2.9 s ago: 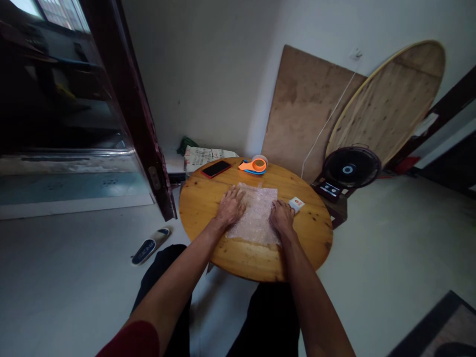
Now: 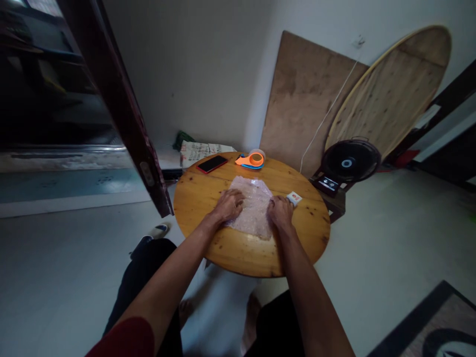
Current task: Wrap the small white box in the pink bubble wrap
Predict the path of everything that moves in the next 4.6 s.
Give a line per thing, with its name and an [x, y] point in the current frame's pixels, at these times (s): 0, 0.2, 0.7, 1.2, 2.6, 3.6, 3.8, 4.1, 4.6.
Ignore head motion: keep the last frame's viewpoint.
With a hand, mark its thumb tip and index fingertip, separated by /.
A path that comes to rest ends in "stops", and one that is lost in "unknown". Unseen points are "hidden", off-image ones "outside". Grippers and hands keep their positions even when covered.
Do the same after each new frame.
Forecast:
small white box: [294, 198] [294, 198] [294, 198] [294, 198] [250, 206] [257, 203] [253, 204] stops
left hand: [240, 206]/[245, 201] [241, 208]/[247, 204] [250, 219]/[250, 202] [250, 216]/[250, 200] [254, 228]/[262, 212] [241, 208]/[246, 204] [245, 207]/[249, 203] [244, 207]/[248, 204] [243, 207]/[247, 206]
right hand: [273, 203]/[271, 201] [273, 203]/[271, 202] [273, 202]/[271, 200] [274, 201]/[271, 198] [258, 207]/[252, 196] [259, 205]/[258, 194] [255, 207]/[254, 195] [254, 211]/[252, 197] [254, 211]/[251, 200]

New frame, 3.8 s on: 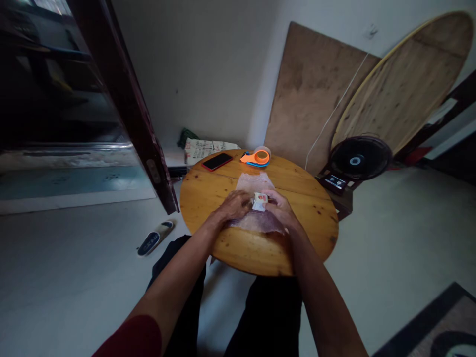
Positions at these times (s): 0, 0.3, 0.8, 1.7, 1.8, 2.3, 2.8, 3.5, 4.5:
left hand: [251, 205]/[255, 201] [250, 206]/[254, 203] [249, 205]/[253, 204] [244, 199]/[250, 192] [246, 201]/[251, 196] [249, 228]/[249, 230] [254, 194]/[255, 196] [255, 200]/[254, 199] [256, 198]/[254, 200]
right hand: [262, 206]/[261, 193] [261, 209]/[258, 195] [260, 210]/[257, 198] [267, 197]/[264, 192] [270, 194]/[266, 192] [273, 192]/[267, 193] [278, 190]/[270, 187] [267, 199]/[266, 200] [265, 200]/[267, 202]

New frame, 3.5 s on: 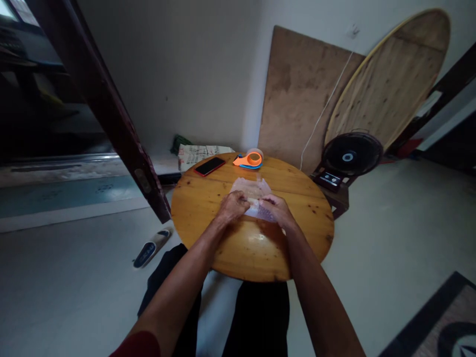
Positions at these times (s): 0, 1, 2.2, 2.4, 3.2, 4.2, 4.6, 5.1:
right hand: [260, 202]/[259, 203] [258, 203]/[260, 205] [260, 203]/[263, 208] [260, 203]/[262, 206] [256, 206]/[255, 206] [252, 210]/[253, 207] stops

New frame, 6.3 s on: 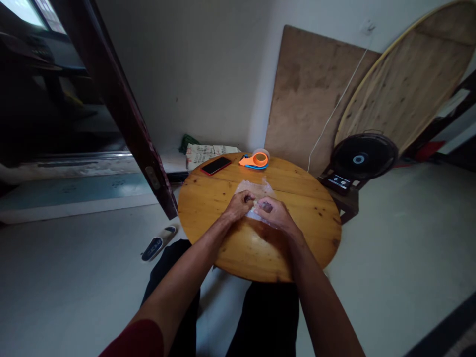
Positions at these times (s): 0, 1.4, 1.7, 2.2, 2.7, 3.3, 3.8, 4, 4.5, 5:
left hand: [251, 203]/[254, 200] [251, 202]/[254, 200] [251, 202]/[253, 199] [235, 200]/[236, 198] [240, 201]/[240, 194] [239, 202]/[229, 198] [240, 201]/[238, 203] [250, 201]/[250, 203] [254, 207]/[258, 209] [251, 212]/[258, 208]

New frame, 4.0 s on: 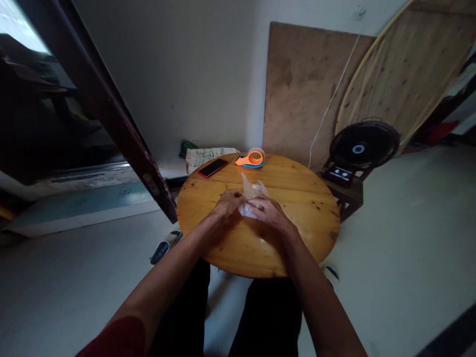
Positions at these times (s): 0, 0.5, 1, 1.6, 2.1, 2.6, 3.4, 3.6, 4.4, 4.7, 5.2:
left hand: [244, 200]/[244, 202] [249, 206]/[252, 207] [245, 211]/[252, 207] [246, 210]/[253, 205] [246, 211]/[254, 207] [247, 212]/[255, 208] [247, 212]/[256, 207] [247, 212]/[256, 206] [248, 212]/[257, 207] [246, 210]/[251, 206] [249, 208]/[255, 208]
right hand: [251, 209]/[247, 208] [251, 209]/[250, 199] [251, 211]/[251, 199] [267, 208]/[270, 215] [266, 209]/[269, 210] [267, 207]/[268, 211] [270, 206]/[272, 208] [272, 206]/[272, 207] [257, 198]/[257, 196] [254, 204]/[253, 202] [257, 206]/[256, 203]

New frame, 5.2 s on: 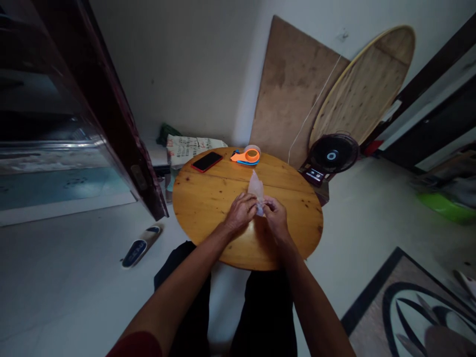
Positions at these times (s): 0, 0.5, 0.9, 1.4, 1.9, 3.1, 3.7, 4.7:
right hand: [264, 204]/[262, 201] [261, 204]/[258, 197] [264, 207]/[262, 187] [268, 199]/[265, 188] [261, 190]/[254, 188] [228, 280]/[218, 280] [272, 198]/[267, 199] [264, 190]/[262, 189]

